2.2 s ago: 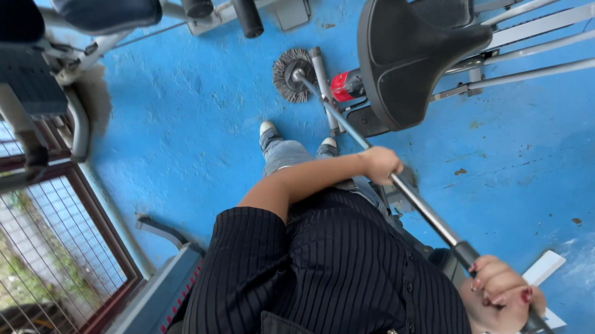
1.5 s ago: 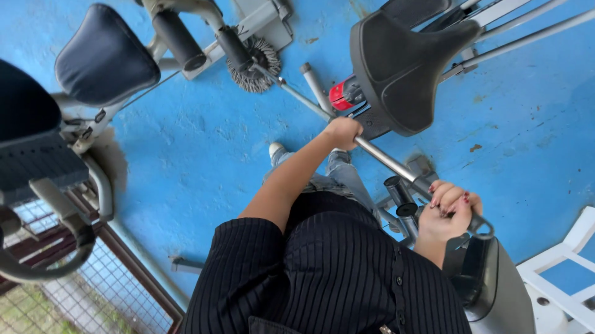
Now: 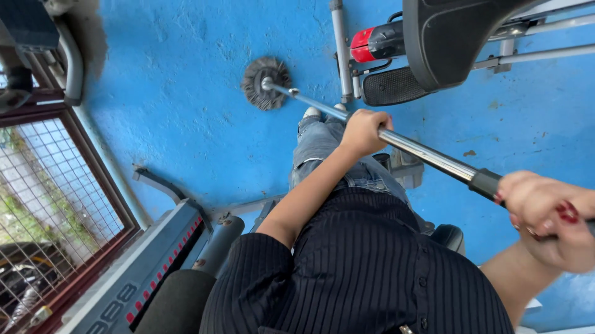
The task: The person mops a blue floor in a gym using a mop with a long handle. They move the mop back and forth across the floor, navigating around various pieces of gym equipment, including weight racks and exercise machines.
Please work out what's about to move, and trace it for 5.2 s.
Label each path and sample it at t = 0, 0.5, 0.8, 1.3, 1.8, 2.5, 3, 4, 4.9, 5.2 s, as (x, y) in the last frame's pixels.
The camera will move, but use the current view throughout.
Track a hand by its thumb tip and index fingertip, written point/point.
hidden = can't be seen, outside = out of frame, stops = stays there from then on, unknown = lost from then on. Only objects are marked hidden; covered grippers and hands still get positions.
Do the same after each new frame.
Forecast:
long-handled spin mop with grey head: (389, 136) (383, 94) (372, 92) (425, 137) (473, 126) (487, 126) (542, 146) (545, 166) outside outside
left hand: (382, 130)/(385, 134) (431, 113)/(414, 121) (420, 107)/(413, 114) (408, 126)/(405, 129) (450, 112)/(459, 112) (477, 87)/(462, 105) (509, 120)/(520, 116) (504, 116)/(514, 123) (549, 113)/(555, 112) (585, 113)/(589, 123)
right hand: (549, 212)/(541, 236) (579, 253)/(571, 269) unknown

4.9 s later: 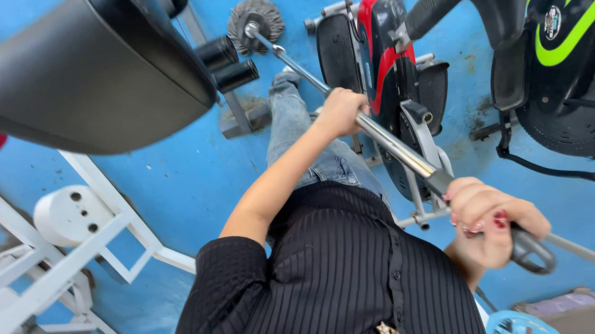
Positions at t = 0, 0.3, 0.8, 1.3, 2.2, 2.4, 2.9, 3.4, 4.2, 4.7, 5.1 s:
long-handled spin mop with grey head: (367, 124) (369, 162) (357, 176) (360, 204) (382, 313) (366, 282) (336, 230) (328, 248) (332, 315) (309, 266) (293, 262)
left hand: (360, 117)/(362, 119) (367, 136)/(359, 144) (363, 155)/(350, 162) (361, 173)/(352, 184) (381, 283)/(381, 293) (366, 296)/(363, 297) (330, 242)/(333, 239) (329, 238)/(326, 236) (326, 326)/(324, 325) (308, 267)/(310, 267) (299, 247)/(296, 245)
right hand: (493, 216)/(479, 227) (494, 268)/(497, 274) (487, 289)/(476, 308) outside outside outside outside outside outside outside outside

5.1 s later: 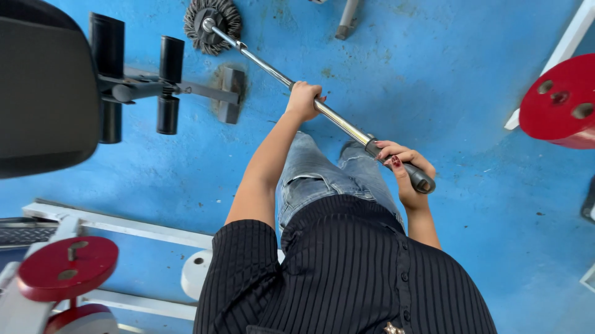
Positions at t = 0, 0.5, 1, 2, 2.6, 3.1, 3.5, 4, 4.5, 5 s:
long-handled spin mop with grey head: (288, 83) (427, 155) (423, 167) (394, 167) (478, 176) (518, 143) (534, 112) outside outside outside
left hand: (324, 100)/(316, 99) (447, 172)/(451, 173) (446, 185)/(438, 183) (389, 171)/(388, 165) (478, 160)/(478, 155) (476, 107)/(468, 109) (461, 80)/(461, 82) (503, 59)/(508, 69) outside outside
right hand: (393, 157)/(388, 167) outside (584, 269)/(566, 266) (513, 265)/(514, 256) outside outside outside outside outside outside

